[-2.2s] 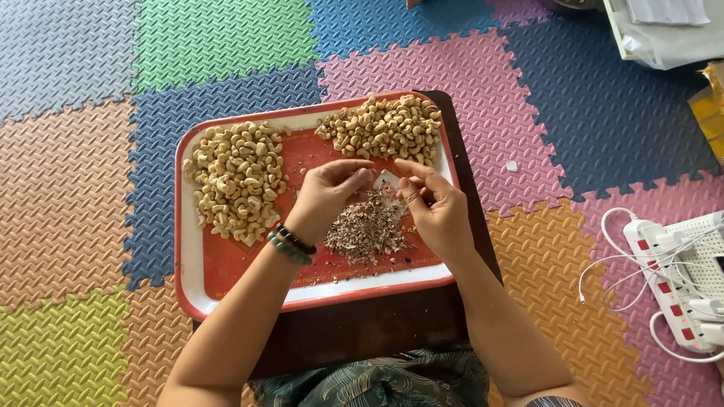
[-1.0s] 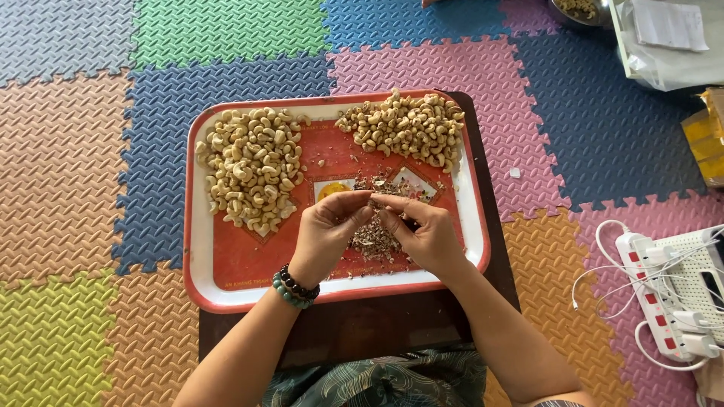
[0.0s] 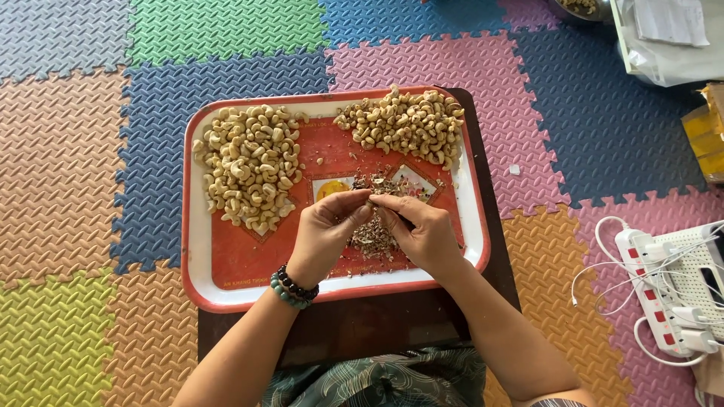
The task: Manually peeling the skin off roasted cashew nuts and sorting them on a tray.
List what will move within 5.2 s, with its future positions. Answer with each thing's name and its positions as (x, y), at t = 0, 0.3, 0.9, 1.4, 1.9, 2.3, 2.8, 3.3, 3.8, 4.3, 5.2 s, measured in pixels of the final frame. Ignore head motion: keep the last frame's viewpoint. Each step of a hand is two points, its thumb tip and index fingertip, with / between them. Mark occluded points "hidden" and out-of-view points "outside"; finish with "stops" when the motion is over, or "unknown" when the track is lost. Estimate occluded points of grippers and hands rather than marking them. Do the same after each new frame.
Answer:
left hand: (367, 209)/(366, 192) (364, 205)/(367, 192) (365, 206)/(365, 192) (365, 205)/(365, 192) (367, 208)/(367, 192) (365, 213)/(356, 179) (363, 214)/(348, 174) (367, 212)/(350, 175) (364, 210)/(359, 188) (366, 211)/(357, 186) (370, 214)/(355, 179)

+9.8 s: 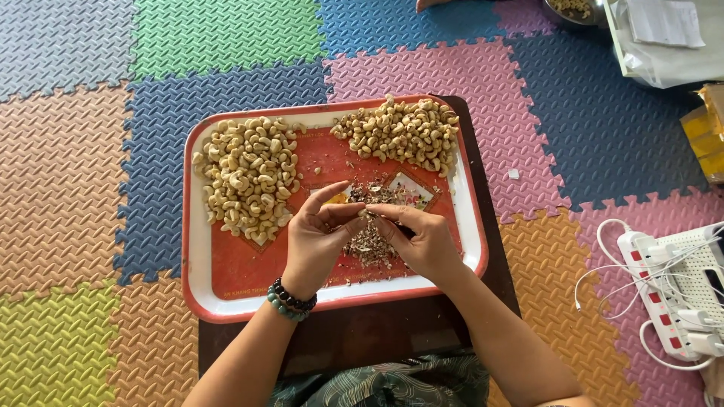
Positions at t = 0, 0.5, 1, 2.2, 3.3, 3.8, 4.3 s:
small black-handled peeling knife: (400, 228) (400, 229) (401, 226) (470, 195) (472, 195) (471, 191) (464, 193)
cashew nut: (364, 214) (363, 215) (364, 209) (280, 176) hidden hidden hidden
left hand: (366, 225)/(344, 181) (366, 225)/(342, 181) (356, 214)/(360, 200) (287, 176)/(288, 166) (336, 172)/(339, 169) (391, 181)/(394, 179) (362, 151)/(364, 146)
right hand: (376, 220)/(368, 207) (375, 219)/(367, 210) (373, 217)/(366, 203) (453, 177)/(450, 159) (455, 175)/(453, 158) (455, 172)/(453, 155) (447, 176)/(443, 161)

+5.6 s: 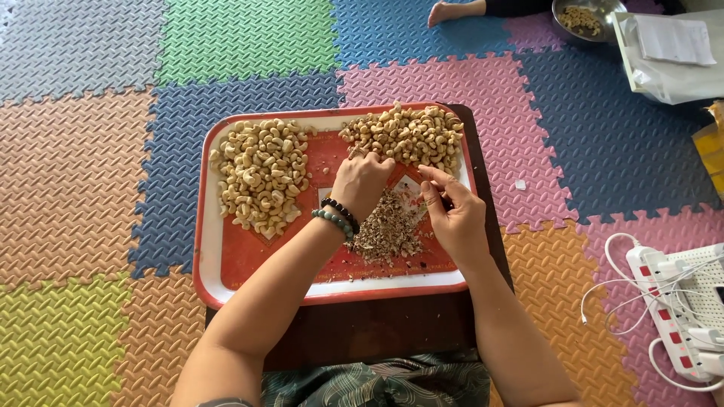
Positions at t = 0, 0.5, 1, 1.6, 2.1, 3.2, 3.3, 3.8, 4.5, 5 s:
small black-handled peeling knife: (445, 199) (417, 209) (399, 223) (399, 226) (398, 223) (401, 221) (404, 220) (417, 212) (418, 199) (409, 210)
cashew nut: hidden (382, 184) (364, 202) (367, 207) (366, 205) (363, 202) (365, 202) hidden hidden hidden
cashew nut: hidden (356, 167) (356, 167) (356, 167) (356, 167) (356, 167) (356, 167) (356, 167) (383, 193) (378, 214)
left hand: (378, 168)/(383, 169) (379, 193)/(379, 176) (366, 213)/(363, 193) (364, 212)/(363, 197) (362, 211)/(362, 196) (352, 200)/(362, 196) (352, 199)/(363, 198) (303, 166)/(300, 154) (374, 193)/(377, 190) (372, 220)/(375, 210)
right hand: (424, 182)/(418, 168) (394, 203)/(391, 182) (370, 213)/(364, 197) (376, 210)/(366, 199) (372, 216)/(368, 199) (376, 208)/(368, 197) (378, 207)/(370, 193) (396, 200)/(386, 186) (390, 202)/(407, 156) (374, 219)/(382, 180)

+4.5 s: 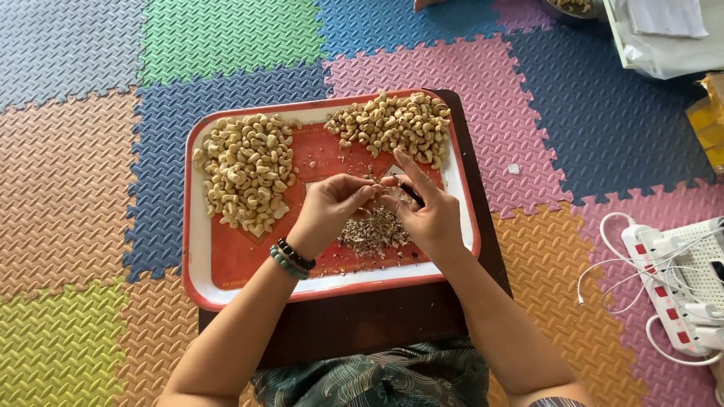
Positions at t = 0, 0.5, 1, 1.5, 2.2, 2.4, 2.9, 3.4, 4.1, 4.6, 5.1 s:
small black-handled peeling knife: (411, 193) (402, 204) (412, 197) (408, 200) (393, 217) (393, 219) (389, 220) (391, 224) stops
cashew nut: (377, 189) (372, 210) (374, 204) (360, 201) (359, 202) (359, 202) (354, 202) stops
left hand: (367, 189)/(371, 186) (366, 216)/(369, 206) (355, 209)/(367, 198) (351, 206)/(357, 195) (354, 211)/(359, 193) (353, 212)/(354, 193) (356, 211)/(353, 191) (353, 211)/(349, 190) (352, 211)/(348, 191) (352, 210)/(347, 192) (353, 214)/(349, 197)
right hand: (383, 197)/(399, 150) (368, 215)/(374, 176) (381, 208)/(389, 171) (380, 204)/(386, 165) (369, 211)/(362, 188) (363, 214)/(359, 194) (363, 215)/(357, 196) (365, 215)/(356, 204) stops

